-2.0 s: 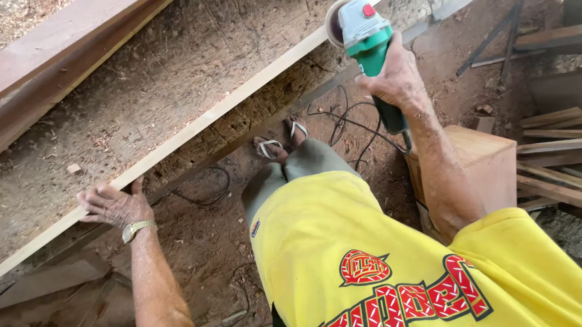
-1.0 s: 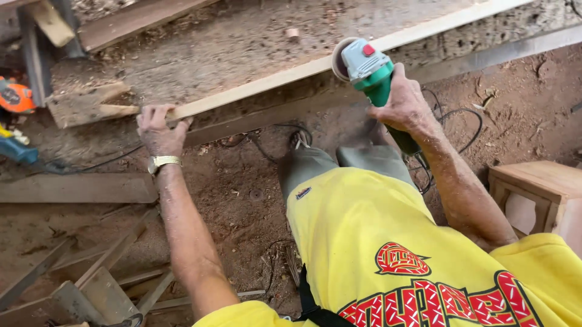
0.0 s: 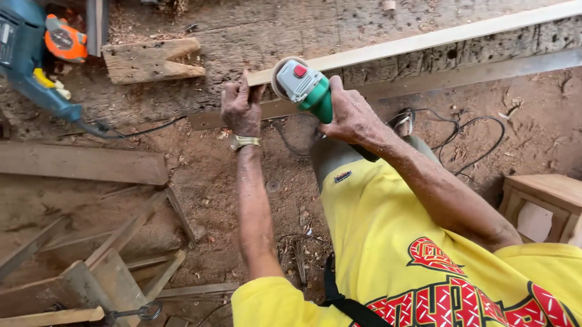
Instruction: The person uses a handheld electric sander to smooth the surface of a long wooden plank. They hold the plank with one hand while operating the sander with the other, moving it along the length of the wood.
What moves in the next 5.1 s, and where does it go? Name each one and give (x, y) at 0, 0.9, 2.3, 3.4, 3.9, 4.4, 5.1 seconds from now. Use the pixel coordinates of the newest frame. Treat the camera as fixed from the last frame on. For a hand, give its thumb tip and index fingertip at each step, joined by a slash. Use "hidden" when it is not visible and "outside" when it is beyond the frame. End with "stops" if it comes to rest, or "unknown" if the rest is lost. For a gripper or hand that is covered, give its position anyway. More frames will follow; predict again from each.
green and grey electric sander: (314, 94) (346, 85) (562, 74) (328, 102) (285, 97) (390, 86) (326, 86)
long pale wooden plank: (427, 40) (414, 43) (422, 51) (429, 41) (438, 39) (416, 38) (406, 46)
left hand: (265, 86)/(246, 68) (262, 86)/(247, 75) (249, 87)/(232, 80) (259, 76)/(252, 61) (254, 77)/(251, 65) (259, 77)/(251, 66) (258, 84)/(251, 72)
right hand: (323, 123)/(333, 94) (351, 114)/(365, 85) (540, 89)/(578, 71) (329, 135)/(344, 108) (297, 126)/(307, 97) (377, 120)/(408, 89) (329, 119)/(344, 90)

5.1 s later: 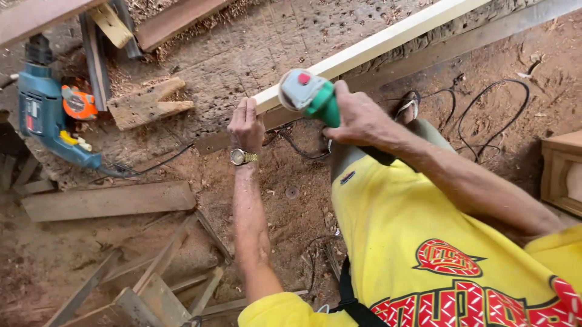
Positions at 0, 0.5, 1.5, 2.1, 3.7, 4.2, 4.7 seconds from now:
green and grey electric sander: (319, 100) (364, 87) outside (538, 111) outside outside outside
long pale wooden plank: (400, 33) (431, 26) (430, 35) (440, 17) (487, 46) (498, 56) (508, 64)
left hand: (260, 105)/(250, 97) (243, 110)/(244, 101) (198, 140)/(191, 133) (313, 73)/(317, 43) (287, 106)/(284, 85) unknown
right hand: (329, 132)/(338, 99) (369, 120)/(385, 89) outside (510, 137)/(557, 109) outside outside (568, 199)/outside

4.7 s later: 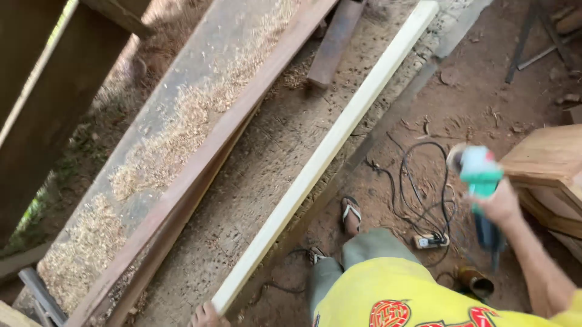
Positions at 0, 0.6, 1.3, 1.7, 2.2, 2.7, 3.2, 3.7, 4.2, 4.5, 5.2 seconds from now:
green and grey electric sander: (482, 182) (490, 244) (479, 254) (473, 235) (436, 192) (417, 203) (436, 231) (328, 211) (203, 287) (187, 318) outside
long pale wooden plank: (326, 153) (248, 182) (141, 158) (130, 168) (130, 168) (130, 168) (130, 168) (130, 168) hidden hidden hidden
long reddish wooden plank: (214, 145) (214, 145) (214, 145) (204, 146) (252, 162) (248, 221) (253, 175) (166, 234) outside outside outside
left hand: (218, 321)/(208, 304) (182, 312)/(177, 304) (157, 178)/(135, 171) (170, 202)/(156, 200) (197, 243)/(181, 255) (282, 131)/(271, 140) (298, 138)/(277, 133) (187, 301)/(149, 309) (182, 321)/(161, 321) outside outside/(241, 324)
right hand: (463, 198)/(488, 175) (470, 244)/(483, 246) (458, 252)/(479, 248) (455, 237)/(474, 230) (416, 205)/(433, 186) (401, 219)/(413, 195) (418, 241)/(434, 223) (323, 235)/(325, 195) (212, 309)/(206, 276) outside/(195, 309) outside

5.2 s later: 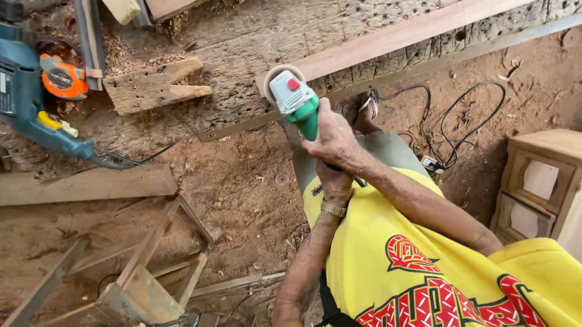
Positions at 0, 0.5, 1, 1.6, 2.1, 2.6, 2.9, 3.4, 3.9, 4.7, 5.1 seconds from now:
green and grey electric sander: (303, 111) (293, 117) (380, 80) (290, 105) (279, 112) (292, 96) (329, 83) (263, 104) (308, 101) (305, 88) (370, 69)
long reddish wooden plank: (405, 34) (405, 34) (332, 29) (367, 35) (367, 31) (369, 31) (373, 32) (381, 29) (389, 35) (371, 37) (398, 34)
left hand: (358, 155)/(338, 142) (349, 160)/(332, 148) (270, 74)/(249, 38) (410, 53)/(425, 17) (412, 60)/(425, 21) (408, 59)/(417, 36) (404, 56)/(415, 38) (405, 61)/(416, 47) (414, 55)/(420, 32) (253, 92)/(246, 62) (260, 92)/(246, 68)
right hand: (305, 138)/(321, 112) (297, 143)/(312, 119) (354, 109)/(389, 71) (292, 131)/(303, 104) (282, 139)/(291, 113) (297, 125)/(309, 99) (324, 111)/(347, 86) (278, 135)/(284, 104) (313, 124)/(327, 98) (311, 121)/(326, 94) (365, 103)/(389, 77)

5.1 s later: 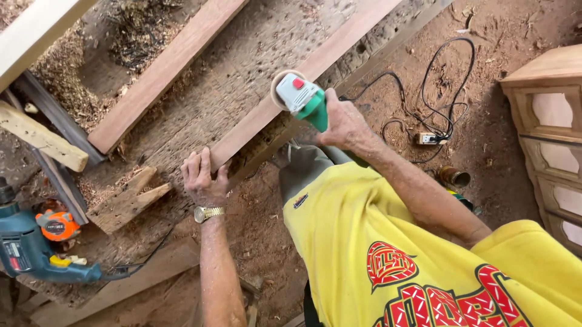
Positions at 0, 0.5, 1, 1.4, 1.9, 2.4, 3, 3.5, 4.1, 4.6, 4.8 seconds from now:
green and grey electric sander: (309, 104) (390, 48) (366, 52) (289, 120) (333, 100) (390, 53) outside outside (373, 63) (406, 53) (436, 38)
long reddish wooden plank: (323, 57) (326, 64) (313, 70) (328, 53) (367, 42) (388, 15) (399, 18) (388, 27) (385, 24) (404, 17) (394, 32)
left hand: (227, 160)/(206, 148) (228, 164)/(208, 152) (226, 163)/(210, 147) (227, 162)/(209, 145) (236, 161)/(212, 146) (284, 110)/(261, 98) (282, 115)/(261, 103) (277, 118)/(262, 104) (288, 114)/(272, 98) (264, 139)/(246, 127) (302, 128)/(263, 101)
right hand: (319, 133)/(329, 102) (388, 83)/(404, 48) (368, 87)/(384, 51) (315, 145)/(310, 114) (349, 135)/(353, 101) (400, 86)/(409, 54) (481, 23)/outside (490, 28)/outside (385, 95)/(390, 60) (418, 84)/(425, 52) (447, 72)/(453, 41)

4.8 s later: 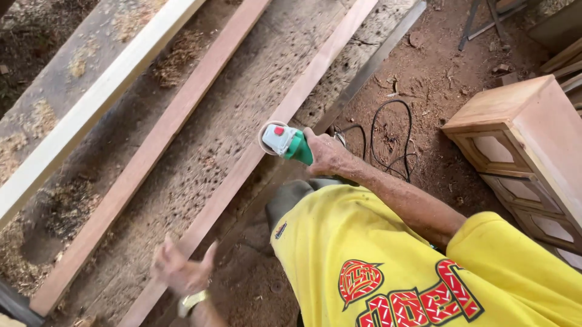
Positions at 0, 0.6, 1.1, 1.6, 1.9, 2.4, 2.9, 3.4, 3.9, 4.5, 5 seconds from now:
green and grey electric sander: (294, 144) (358, 70) (354, 68) (308, 136) (336, 101) (378, 63) (408, 27) (405, 34) (340, 103) (398, 54) (416, 26)
long reddish wooden plank: (255, 153) (287, 113) (286, 112) (297, 108) (291, 120) (302, 108) (310, 104) (305, 112) (288, 127) (306, 103) (329, 72)
left hand: (215, 244)/(168, 237) (261, 166)/(232, 171) (258, 167)/(232, 169) (254, 173)/(233, 172) (256, 174)/(232, 176) (243, 195)/(220, 189) (247, 198)/(221, 194) (249, 195)/(224, 189) (252, 187)/(225, 184) (249, 186)/(224, 185) (305, 118)/(293, 112)
right hand: (313, 168)/(310, 141) (370, 98)/(373, 65) (368, 98)/(371, 67) (333, 155)/(324, 128) (357, 126)/(353, 98) (393, 92)/(394, 62) (420, 53)/(422, 26) (411, 63)/(418, 35) (365, 122)/(357, 95) (414, 79)/(414, 53) (428, 53)/(432, 26)

